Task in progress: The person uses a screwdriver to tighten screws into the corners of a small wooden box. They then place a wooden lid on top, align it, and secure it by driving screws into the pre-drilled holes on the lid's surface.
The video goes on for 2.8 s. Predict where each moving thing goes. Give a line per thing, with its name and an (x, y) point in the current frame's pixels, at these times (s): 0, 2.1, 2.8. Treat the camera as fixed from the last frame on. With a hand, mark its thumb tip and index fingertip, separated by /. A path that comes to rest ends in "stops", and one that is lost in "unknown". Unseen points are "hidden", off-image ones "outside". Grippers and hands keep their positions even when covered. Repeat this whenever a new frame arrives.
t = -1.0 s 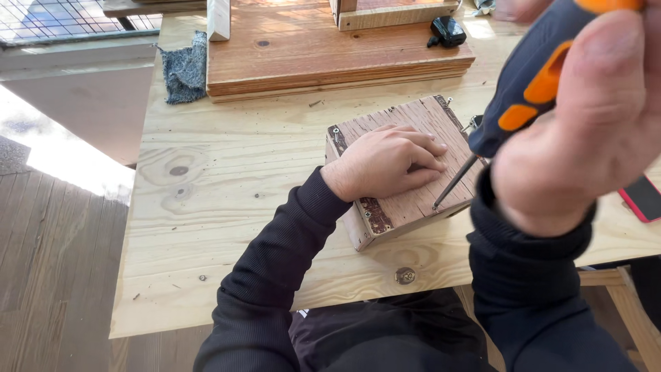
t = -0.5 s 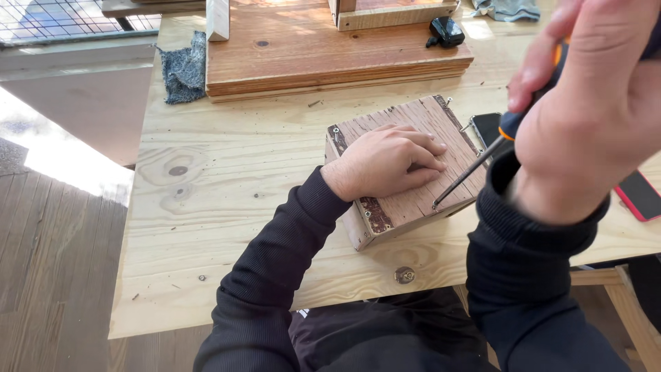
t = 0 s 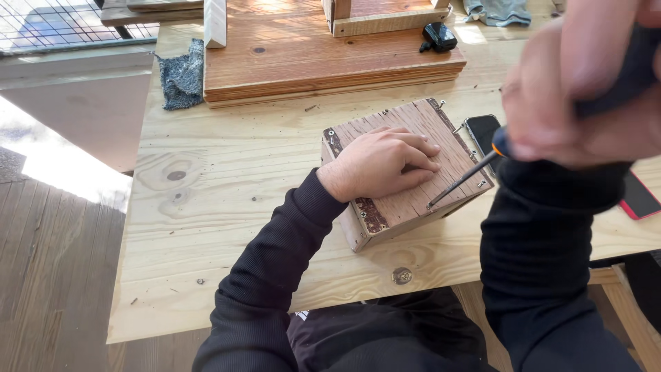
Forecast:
black and orange screwdriver: (578, 103) (527, 91) (524, 102)
right hand: outside/(638, 26) (588, 71)/(524, 23) (557, 38)/(562, 58)

